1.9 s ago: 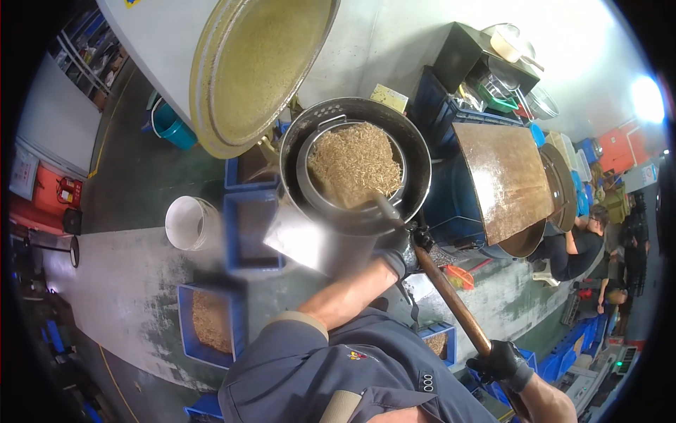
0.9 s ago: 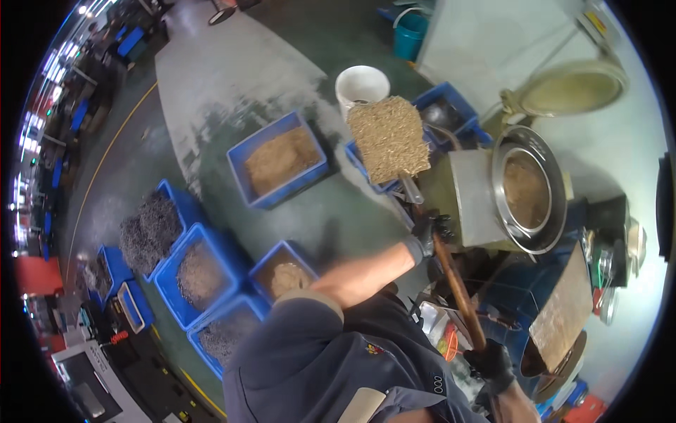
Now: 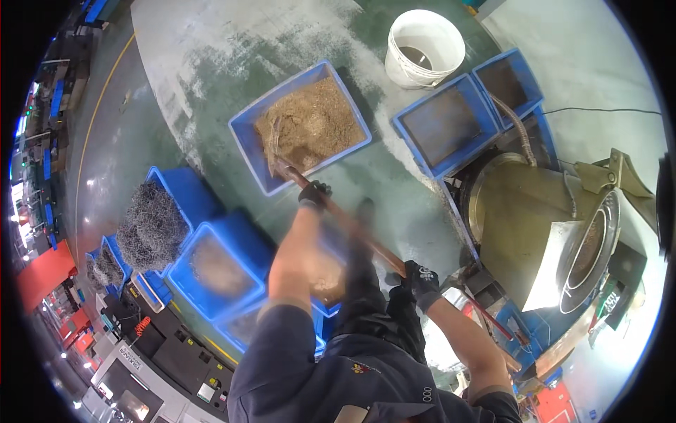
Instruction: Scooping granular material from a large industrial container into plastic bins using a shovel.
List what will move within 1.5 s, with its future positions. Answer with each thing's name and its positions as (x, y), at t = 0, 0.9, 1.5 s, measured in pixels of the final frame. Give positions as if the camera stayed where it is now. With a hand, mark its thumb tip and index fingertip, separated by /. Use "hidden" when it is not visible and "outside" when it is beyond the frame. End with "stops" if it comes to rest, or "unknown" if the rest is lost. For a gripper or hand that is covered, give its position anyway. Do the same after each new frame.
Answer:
wooden-handled metal shovel: (300, 180) (521, 302) (585, 324)
left hand: (318, 182)/(319, 183) (515, 336)/(518, 331) (580, 354)/(580, 357)
right hand: (407, 276)/(410, 273) (486, 391)/(483, 388) outside

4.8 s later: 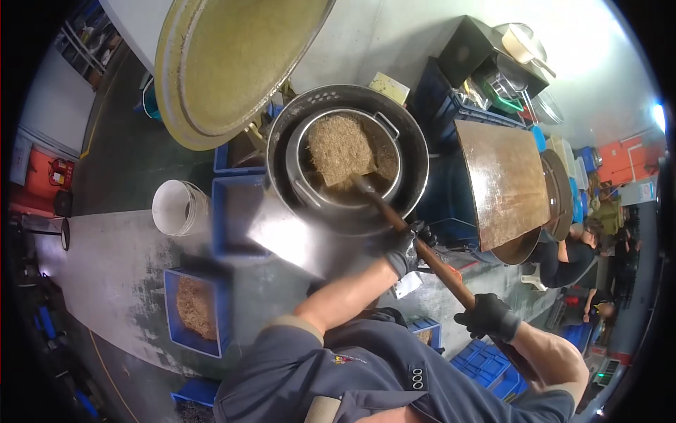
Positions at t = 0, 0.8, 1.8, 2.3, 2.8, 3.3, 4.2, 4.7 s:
wooden-handled metal shovel: (374, 197) (381, 209) (347, 277) (241, 319) (213, 332) (198, 342) (413, 217) (416, 133)
left hand: (420, 221)/(421, 230) (410, 222)/(418, 228) (394, 256)/(400, 258) (260, 314)/(262, 312) (235, 321)/(236, 321) (221, 327)/(222, 325) (462, 249)/(469, 246) (447, 107)/(449, 105)
right hand: (458, 318)/(469, 323) (466, 355)/(477, 358) (494, 365)/(504, 361) (369, 352)/(365, 339) (285, 342)/(290, 336) (276, 349)/(286, 346) (518, 319)/(522, 316) (580, 170)/(579, 165)

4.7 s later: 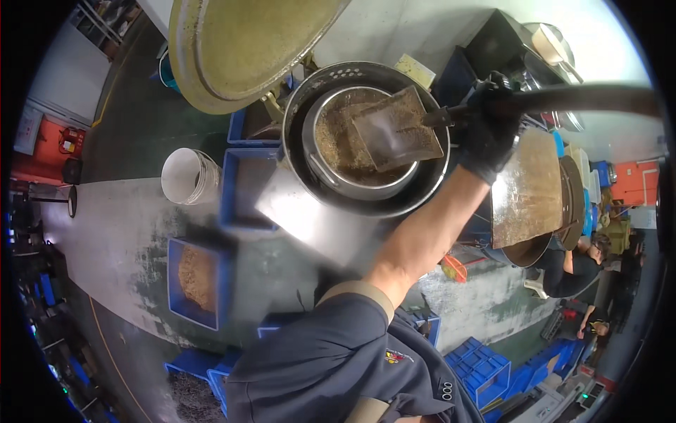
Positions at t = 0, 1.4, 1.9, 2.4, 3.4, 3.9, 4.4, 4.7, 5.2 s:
wooden-handled metal shovel: (444, 116) (393, 187) (388, 182) (395, 195) (362, 258) (231, 308) (205, 322) (200, 320) (267, 277)
left hand: (479, 93)/(480, 92) (433, 204)/(435, 210) (436, 216)/(433, 226) (413, 200)/(418, 204) (390, 240)/(397, 244) (246, 295)/(249, 293) (220, 308)/(221, 309) (213, 310)/(213, 309) (307, 285)/(316, 272)
right hand: (604, 182)/(603, 177) (467, 321)/(477, 323) (458, 334)/(469, 337) (455, 360)/(466, 361) (492, 362)/(498, 359) (347, 344)/(353, 332) (289, 328)/(292, 316) (284, 327)/(288, 315) (418, 330)/(427, 323)

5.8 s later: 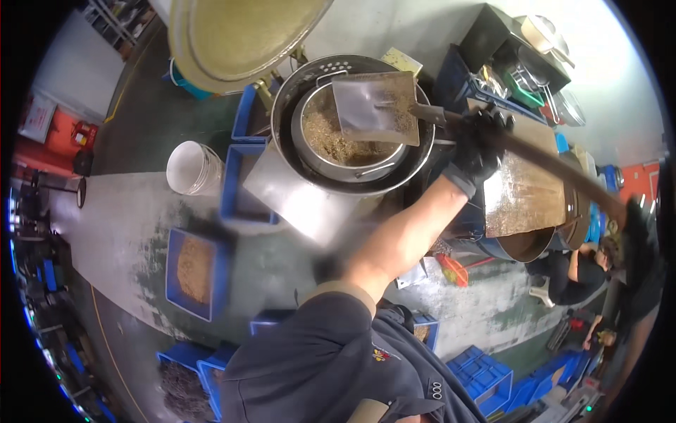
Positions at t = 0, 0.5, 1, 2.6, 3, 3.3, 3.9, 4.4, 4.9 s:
wooden-handled metal shovel: (433, 114) (381, 100) (404, 127) (368, 156) (366, 155) (367, 157) (371, 168) (382, 177) (389, 174)
left hand: (474, 111)/(483, 112) (411, 83)/(414, 77) (434, 124)/(439, 121) (412, 199)/(405, 208) (409, 201)/(402, 212) (406, 197)/(414, 202) (400, 193)/(411, 201) (410, 195)/(417, 201) (427, 199)/(435, 204)
right hand: (604, 248)/(611, 235) (545, 44)/(539, 33) (559, 92)/(558, 87) (420, 302)/(432, 306) (421, 305)/(433, 307) (421, 309)/(433, 309) (424, 336)/(438, 341) (434, 336)/(446, 334) (452, 355)/(460, 357)

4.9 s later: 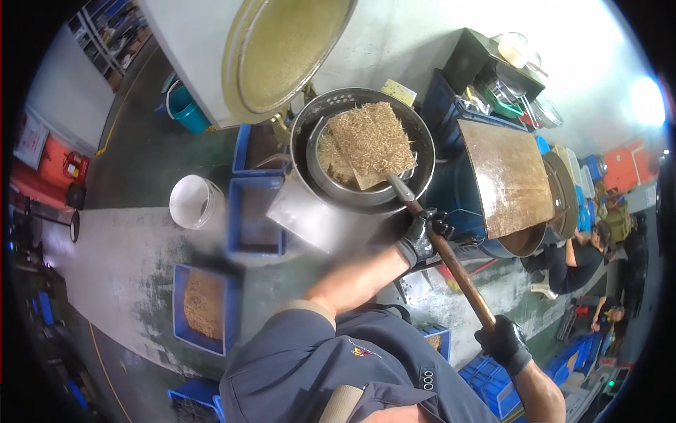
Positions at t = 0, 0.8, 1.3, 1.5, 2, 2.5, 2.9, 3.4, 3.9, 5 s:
wooden-handled metal shovel: (404, 191) (249, 337) (178, 327) (172, 325) (166, 312) (177, 328) (164, 189) (195, 139) (226, 106) (232, 101)
left hand: (436, 209)/(443, 213) (301, 285)/(304, 283) (240, 311)/(239, 313) (237, 315)/(237, 317) (226, 306)/(215, 308) (251, 266)/(249, 256) (202, 188)/(198, 192) (229, 153)/(226, 159) (251, 124)/(246, 127) (270, 184)/(274, 179)
right hand: (483, 335)/(490, 336) (415, 332)/(418, 321) (291, 329)/(292, 322) (278, 329)/(282, 324) (313, 312)/(318, 307) (285, 267)/(268, 252) (319, 205)/(324, 184) (318, 194)/(323, 191) (348, 219)/(340, 211) (310, 187)/(316, 187)

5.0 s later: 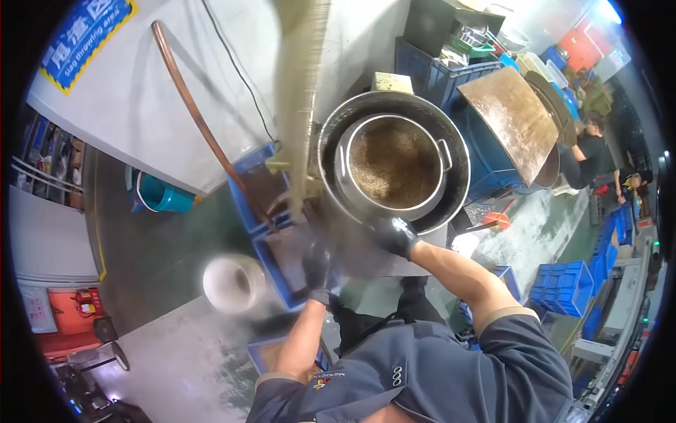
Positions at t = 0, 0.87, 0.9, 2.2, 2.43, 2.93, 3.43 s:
round steel basket with two handles: (391, 165) (391, 167) (391, 168) (388, 175) (391, 179) (415, 147) (466, 164)
left hand: (325, 242)/(324, 234) (339, 160)/(324, 157) (339, 162)/(323, 159) (335, 193)/(339, 195) (344, 212)/(328, 200) (328, 190)/(337, 185) (341, 207)/(364, 198)
right hand: (373, 228)/(376, 224) (529, 275)/(527, 279) (528, 272)/(525, 276) (427, 139)/(422, 135) (422, 146)/(420, 151) (454, 103)/(447, 110) (491, 74)/(482, 85)

